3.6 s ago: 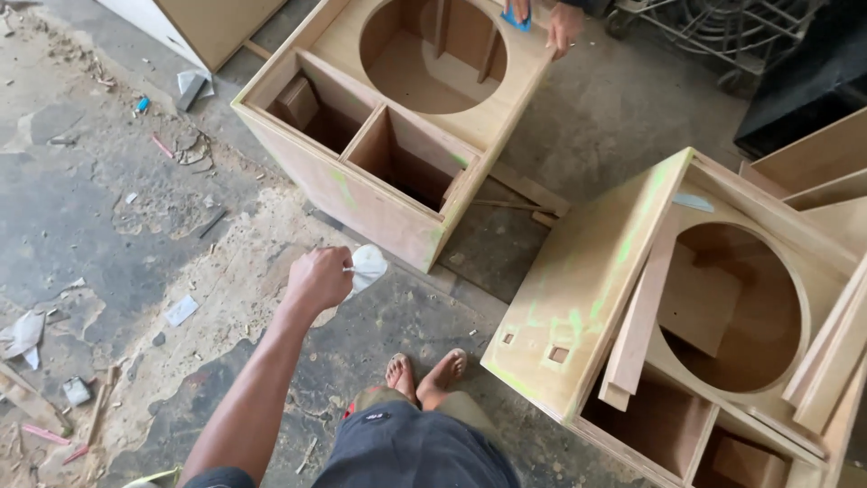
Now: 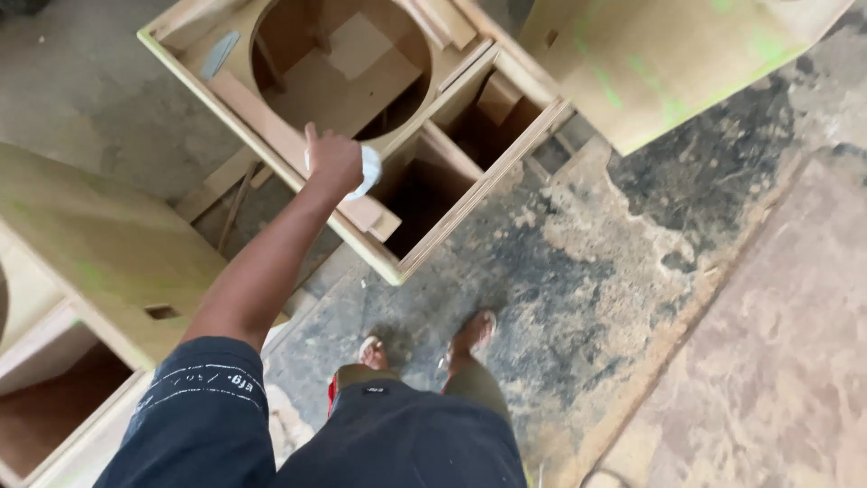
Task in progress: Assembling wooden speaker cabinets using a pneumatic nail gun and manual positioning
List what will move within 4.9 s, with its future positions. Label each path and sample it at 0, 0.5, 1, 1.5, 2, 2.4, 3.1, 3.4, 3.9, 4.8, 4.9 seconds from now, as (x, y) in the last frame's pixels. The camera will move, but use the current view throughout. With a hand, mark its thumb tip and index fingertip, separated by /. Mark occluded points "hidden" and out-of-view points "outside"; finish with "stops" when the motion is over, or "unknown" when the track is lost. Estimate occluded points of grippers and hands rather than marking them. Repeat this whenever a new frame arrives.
white plastic bag: (363, 171) (331, 165) (374, 124) stops
orange pneumatic nail gun: hidden hidden (676, 265) outside outside outside outside outside outside outside outside
yellow coiled air hose: hidden hidden hidden (769, 96) (787, 6) outside outside outside outside outside outside
left hand: (349, 170)/(348, 168) (360, 163)/(347, 157) (482, 101)/(456, 106) (788, 13)/(768, 24) outside outside outside outside outside outside outside

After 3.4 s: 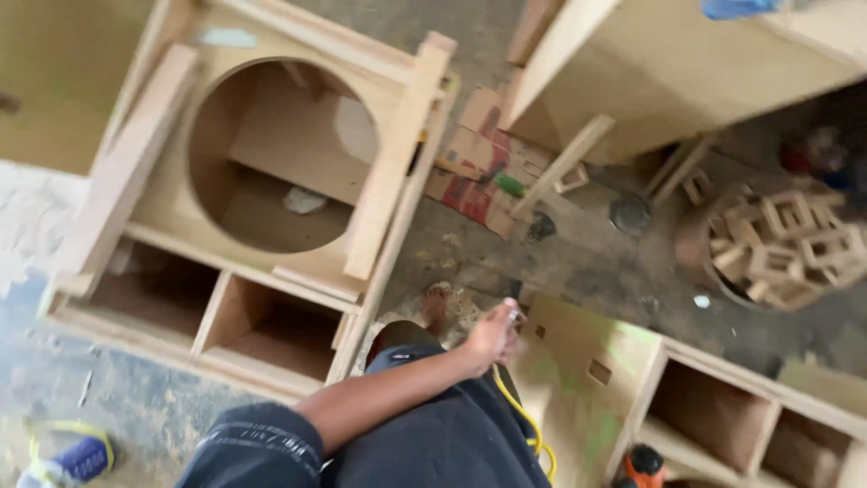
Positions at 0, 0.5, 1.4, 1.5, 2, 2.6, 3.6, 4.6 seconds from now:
orange pneumatic nail gun: (642, 468) (611, 485) (619, 486) stops
yellow coiled air hose: (526, 420) (548, 442) (611, 478) (632, 382) (653, 236) (652, 283) (675, 295) outside
silver air blow gun: hidden hidden hidden hidden outside outside (606, 156) (552, 289)
left hand: (508, 298)/(522, 320) (532, 283)/(545, 307) (644, 362)/(647, 383) (652, 357)/(653, 375) (695, 194)/(689, 194) outside (736, 132)/(710, 179) (645, 417)/(602, 448)
right hand: (598, 447)/(607, 449) (603, 465)/(611, 478) (636, 414)/(635, 389) (624, 384)/(626, 385) (651, 239)/(664, 228) (655, 279)/(641, 279) (678, 292)/(662, 283) (577, 440)/(564, 424)

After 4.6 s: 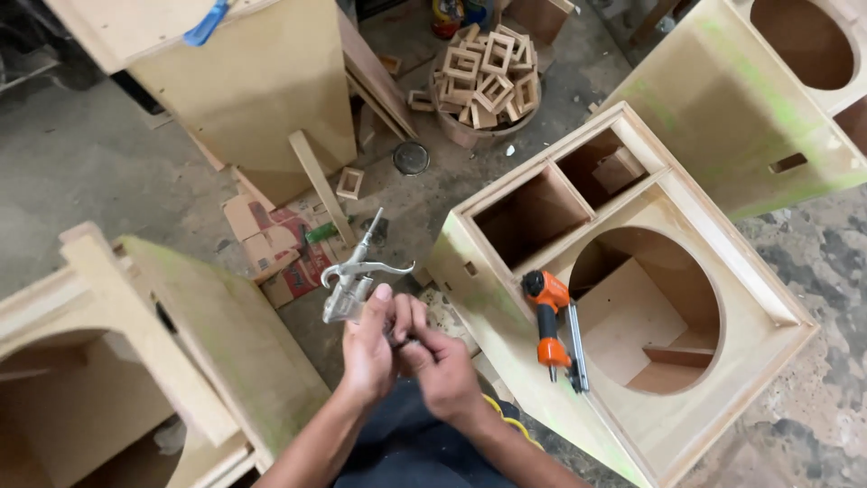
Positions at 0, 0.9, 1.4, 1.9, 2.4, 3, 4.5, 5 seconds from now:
yellow coiled air hose: (507, 420) outside outside outside outside outside hidden hidden
silver air blow gun: (355, 271) (416, 487) outside outside outside outside outside outside
left hand: (384, 289)/(397, 335) outside outside outside outside outside outside outside
right hand: (403, 346)/(394, 346) outside outside outside outside outside outside outside

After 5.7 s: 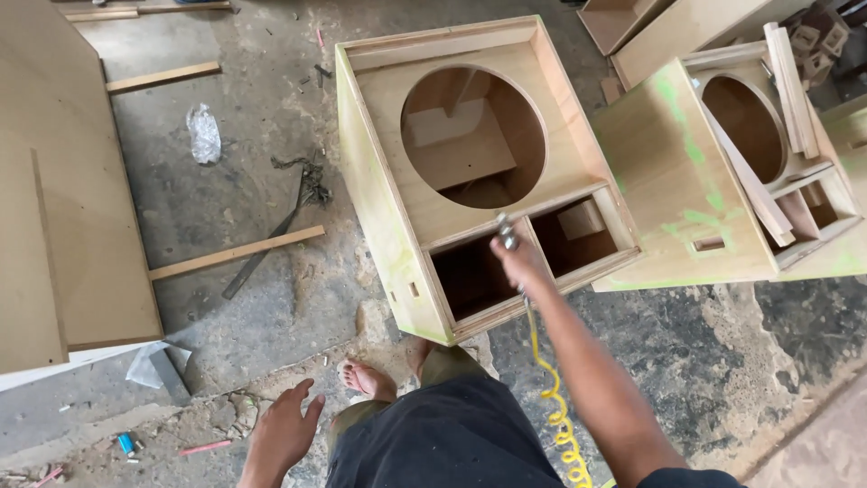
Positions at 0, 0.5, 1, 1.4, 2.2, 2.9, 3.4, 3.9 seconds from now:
yellow coiled air hose: (558, 413) (598, 385) (634, 358) (640, 361) hidden hidden hidden hidden
silver air blow gun: (507, 232) (548, 190) (506, 202) (507, 198) (484, 216) (472, 184) (521, 152) (569, 137)
left hand: (321, 394)/(310, 381) (333, 406)/(318, 400) (397, 348)/(382, 342) (422, 327)/(406, 319) (448, 321)/(433, 314) (447, 322)/(433, 311) (443, 333)/(431, 326) (451, 311)/(437, 302)
right hand: (492, 243)/(496, 254) (541, 200)/(548, 212) (504, 215)/(516, 222) (507, 207)/(509, 215) (484, 226)/(492, 234) (476, 196)/(482, 198) (520, 163)/(526, 169) (567, 149)/(570, 153)

